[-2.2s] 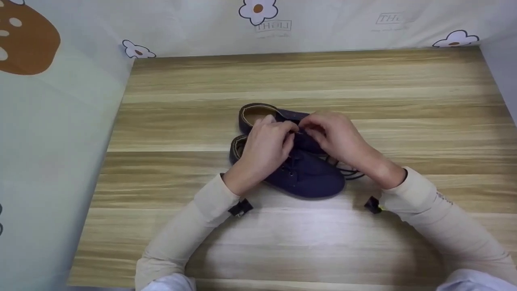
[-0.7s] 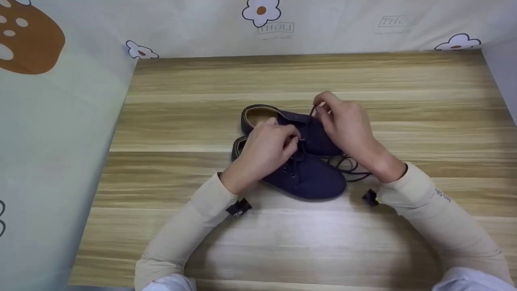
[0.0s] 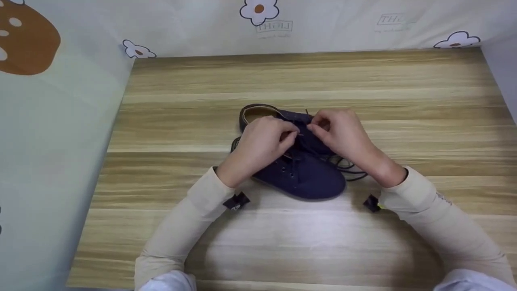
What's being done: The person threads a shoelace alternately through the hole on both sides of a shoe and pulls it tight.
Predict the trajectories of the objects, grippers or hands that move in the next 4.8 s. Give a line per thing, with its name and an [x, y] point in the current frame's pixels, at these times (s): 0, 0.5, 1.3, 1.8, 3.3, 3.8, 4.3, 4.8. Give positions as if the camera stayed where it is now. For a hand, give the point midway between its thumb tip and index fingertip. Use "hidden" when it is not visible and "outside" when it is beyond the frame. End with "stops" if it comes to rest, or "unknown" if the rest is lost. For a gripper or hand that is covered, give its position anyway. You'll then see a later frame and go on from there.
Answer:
dark navy shoelace: [338, 163] [338, 164] [338, 165] [338, 164] [330, 161] [311, 145] [298, 139] [324, 158]
left hand: [294, 136] [287, 123] [291, 121] [291, 121] [287, 127] stops
right hand: [307, 128] [309, 129] [306, 129] [304, 126] [298, 122] [304, 123] [293, 128] [305, 117]

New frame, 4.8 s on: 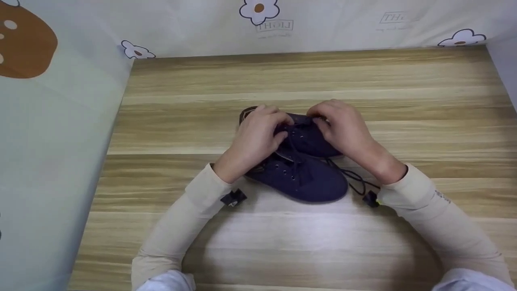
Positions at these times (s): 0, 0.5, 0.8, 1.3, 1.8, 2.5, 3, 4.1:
dark navy shoelace: [326, 160] [298, 138] [305, 135] [327, 130] [326, 152] [305, 165] [305, 152] [291, 141]
right hand: [306, 119] [298, 130] [305, 117] [310, 120] [317, 121] [308, 185] [307, 146] [291, 135]

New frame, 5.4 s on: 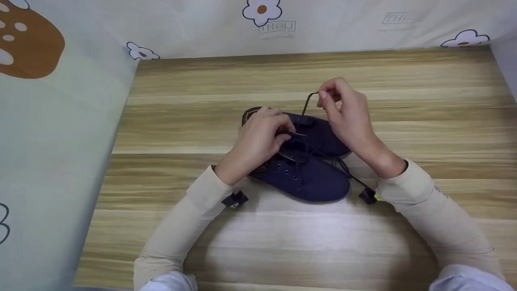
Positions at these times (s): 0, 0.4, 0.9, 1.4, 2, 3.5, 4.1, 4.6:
dark navy shoelace: [306, 105] [313, 103] [301, 137] [311, 101] [300, 132] [297, 114] [292, 106] [288, 110]
right hand: [315, 96] [318, 92] [293, 131] [317, 91] [292, 125] [293, 114] [294, 112] [292, 117]

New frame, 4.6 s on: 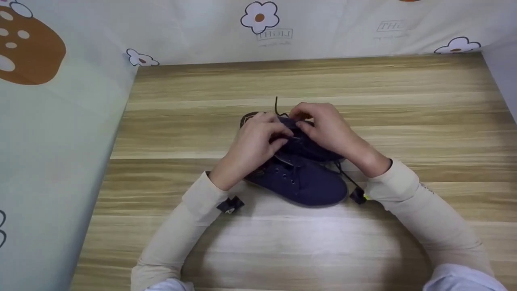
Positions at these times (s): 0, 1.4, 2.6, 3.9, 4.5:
dark navy shoelace: [285, 116] [280, 123] [288, 113] [316, 113] [330, 104]
left hand: [287, 140] [274, 128] [273, 127] [281, 134] [280, 134]
right hand: [290, 123] [278, 124] [291, 111] [315, 105] [325, 89]

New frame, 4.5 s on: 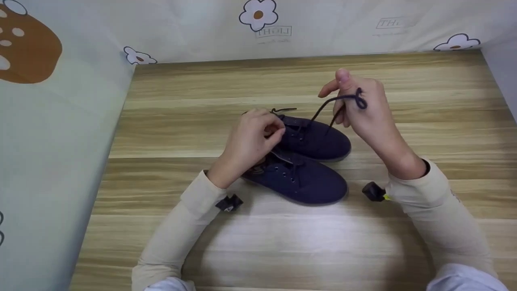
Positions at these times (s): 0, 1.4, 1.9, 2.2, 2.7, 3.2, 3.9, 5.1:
dark navy shoelace: [330, 102] [312, 115] [307, 117] [307, 110] [304, 109] [300, 110] [301, 110] [289, 119]
right hand: [325, 87] [307, 96] [303, 114] [303, 105] [302, 105] [299, 107] [301, 108] [290, 128]

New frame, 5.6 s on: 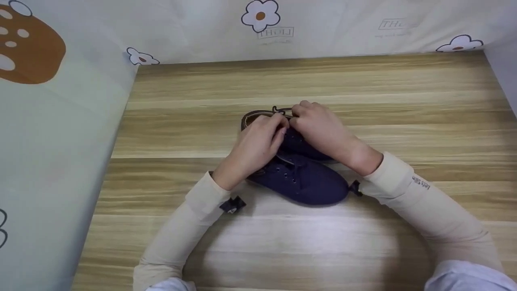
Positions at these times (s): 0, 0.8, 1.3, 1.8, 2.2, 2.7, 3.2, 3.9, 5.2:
dark navy shoelace: [289, 116] [306, 115] [295, 112] [286, 117] [289, 109] [295, 114] [295, 111] [286, 115] [299, 105]
right hand: [291, 127] [280, 124] [298, 124] [284, 120] [288, 106] [298, 119] [300, 121] [288, 131] [297, 118]

